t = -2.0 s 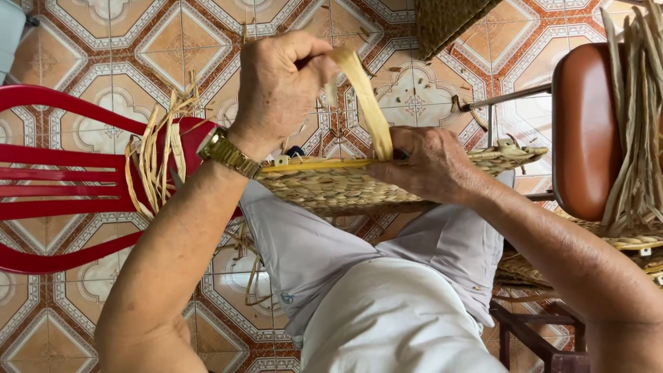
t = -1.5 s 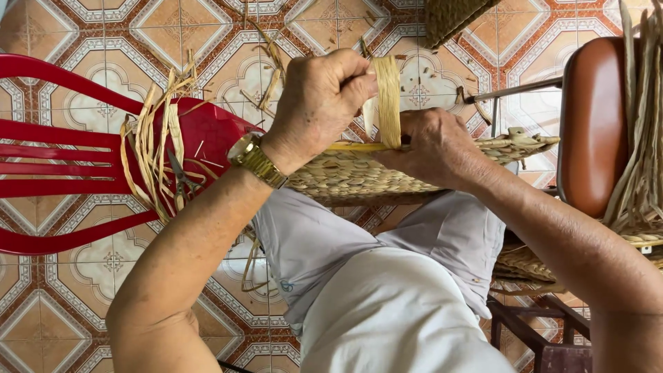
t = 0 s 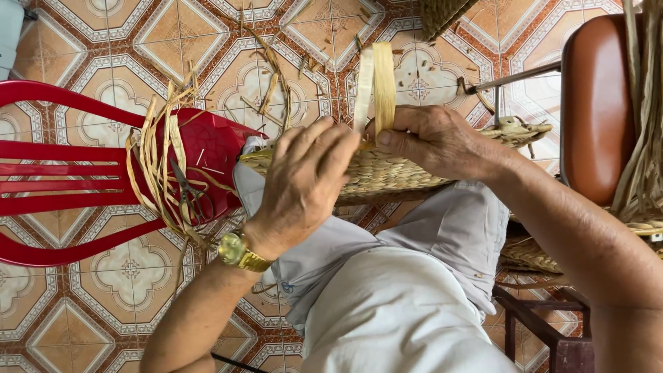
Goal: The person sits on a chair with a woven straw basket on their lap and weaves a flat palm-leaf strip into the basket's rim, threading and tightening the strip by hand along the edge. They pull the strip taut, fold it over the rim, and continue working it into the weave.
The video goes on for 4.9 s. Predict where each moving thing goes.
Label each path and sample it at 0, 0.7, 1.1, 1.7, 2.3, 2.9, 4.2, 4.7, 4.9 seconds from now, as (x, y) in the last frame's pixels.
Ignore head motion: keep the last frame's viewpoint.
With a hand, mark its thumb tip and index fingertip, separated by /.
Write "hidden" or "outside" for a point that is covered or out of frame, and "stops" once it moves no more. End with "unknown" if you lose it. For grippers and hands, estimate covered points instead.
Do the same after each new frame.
woven straw basket panel: (385, 172) (389, 171) (391, 169) (395, 169) (392, 171) (383, 175) (377, 179) (376, 181) (371, 183)
flat pale palm-leaf strip: (381, 67) (360, 72) (358, 69) (362, 72) (359, 77) (348, 205) (324, 140) (362, 100) (341, 77)
left hand: (351, 174)/(350, 125) (359, 149)/(366, 142) (359, 153)/(363, 140) (361, 153)/(369, 149) (376, 160)/(379, 159) (349, 289)/(339, 257) (276, 125)/(312, 161) (361, 74)/(361, 57) (307, 5)/outside
right hand: (380, 142)/(371, 134) (376, 132)/(381, 138) (372, 131)/(373, 137) (373, 134)/(367, 136) (373, 135)/(369, 142) (391, 148)/(388, 134) (369, 163)/(371, 149) (371, 154)/(378, 145) (369, 159)/(379, 143)

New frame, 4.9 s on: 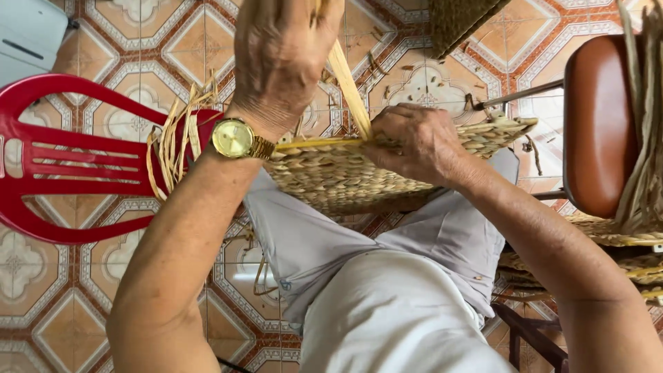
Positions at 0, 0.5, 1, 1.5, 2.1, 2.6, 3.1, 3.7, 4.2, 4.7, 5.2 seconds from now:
flat pale palm-leaf strip: (342, 73) (347, 83) (367, 95) (377, 107) (384, 122) (377, 104) (335, 183) (316, 84) (343, 95) (358, 100) (365, 110)
left hand: (314, 7)/outside (318, 47)/(323, 33) (354, 78)/(362, 67) (365, 88)/(364, 83) (375, 115)/(373, 106) (356, 147)/(360, 138) (315, 238)/(310, 240) (294, 24)/(283, 12) (336, 49)/(332, 29) (348, 77)/(349, 76) (357, 112)/(356, 110)
right hand: (367, 153)/(377, 138) (366, 150)/(380, 134) (367, 149)/(378, 131) (366, 156)/(386, 136) (371, 155)/(368, 134) (368, 147)/(364, 132) (368, 142)/(372, 137) (361, 146)/(369, 143) (361, 158)/(369, 135) (364, 151)/(380, 144) (361, 151)/(367, 141)

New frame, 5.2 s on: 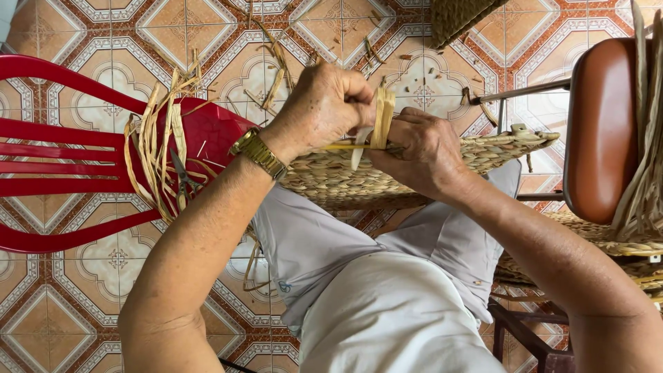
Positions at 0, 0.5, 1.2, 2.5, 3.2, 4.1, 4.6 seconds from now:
flat pale palm-leaf strip: (382, 112) (373, 107) (338, 183) (394, 87) (366, 113) (383, 129) (380, 138)
left hand: (374, 114)/(373, 111) (347, 157)/(356, 148) (327, 233)/(323, 234) (344, 131)/(341, 132) (371, 69)/(373, 44) (375, 121)/(372, 112) (373, 132)/(370, 129)
right hand: (374, 154)/(381, 144) (377, 146)/(376, 150) (369, 151)/(369, 143) (366, 155)/(367, 137) (360, 157)/(370, 143) (364, 155)/(370, 125) (368, 156)/(379, 137)

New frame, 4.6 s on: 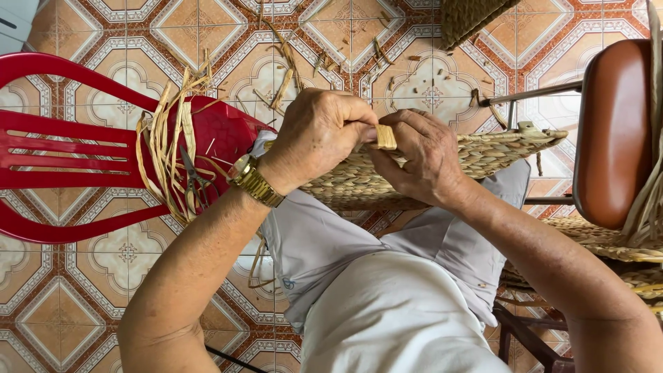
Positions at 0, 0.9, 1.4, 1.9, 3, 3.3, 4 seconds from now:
flat pale palm-leaf strip: (385, 136) (343, 176) (353, 151) (369, 114) (371, 136) (374, 128) (344, 173)
left hand: (379, 129)/(376, 127) (320, 217)/(323, 221) (347, 185)/(345, 176) (362, 93)/(368, 71) (358, 123)/(364, 123) (330, 151)/(350, 139) (332, 220)/(326, 216)
right hand: (373, 154)/(384, 135) (376, 149)/(381, 143) (374, 160)/(371, 145) (368, 158)/(378, 143) (363, 155)/(377, 144) (378, 147)/(401, 155) (374, 151)/(376, 141)

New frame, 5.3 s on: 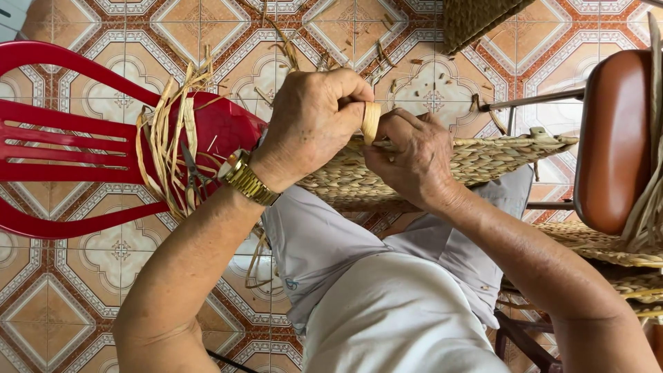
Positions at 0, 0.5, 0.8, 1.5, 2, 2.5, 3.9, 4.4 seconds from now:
woven straw basket panel: (377, 180) (378, 179) (379, 180) (383, 182) (390, 178) (387, 176) (412, 171) (383, 181)
flat pale palm-leaf strip: (371, 120) (371, 127) (373, 127) (361, 128) (362, 123) (347, 171) hidden (366, 124)
left hand: (365, 101)/(367, 99) (363, 113)/(368, 114) (364, 112)/(370, 112) (359, 123)/(367, 119) (354, 148)/(356, 142) (327, 205)/(330, 199) (391, 200)/(378, 189) (362, 107)/(366, 110)
right hand: (369, 150)/(381, 140) (371, 151)/(384, 139) (371, 150)/(385, 139) (367, 145)/(369, 136) (367, 142)/(372, 138) (368, 141)/(373, 134) (376, 164)/(367, 140) (361, 152)/(376, 146)

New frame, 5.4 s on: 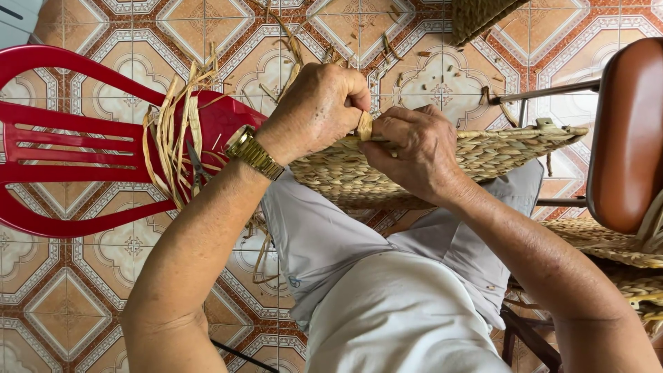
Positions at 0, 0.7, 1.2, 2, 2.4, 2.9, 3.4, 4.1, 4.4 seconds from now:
woven straw basket panel: (385, 178) (390, 180) (392, 179) (414, 164) stops
flat pale palm-leaf strip: (365, 125) (362, 129) (357, 173) (363, 164) (342, 166) (339, 164) (401, 172) stops
long dried palm-leaf strip: hidden hidden hidden hidden hidden hidden outside (629, 147) (540, 113)
left hand: (362, 112)/(362, 106) (350, 150)/(349, 142) (350, 206)/(344, 210) (306, 181)/(310, 187) (280, 187)/(284, 196) (280, 186)/(282, 198) (300, 197)/(292, 184) (495, 244)/(491, 217) (557, 167)/(551, 160)
right hand: (367, 149)/(375, 140) (364, 152)/(370, 138) (361, 142)/(369, 135) (349, 155)/(359, 137) outside (632, 154)/(627, 157) outside/(662, 162) (584, 206)/(591, 193) (482, 239)/(500, 222)

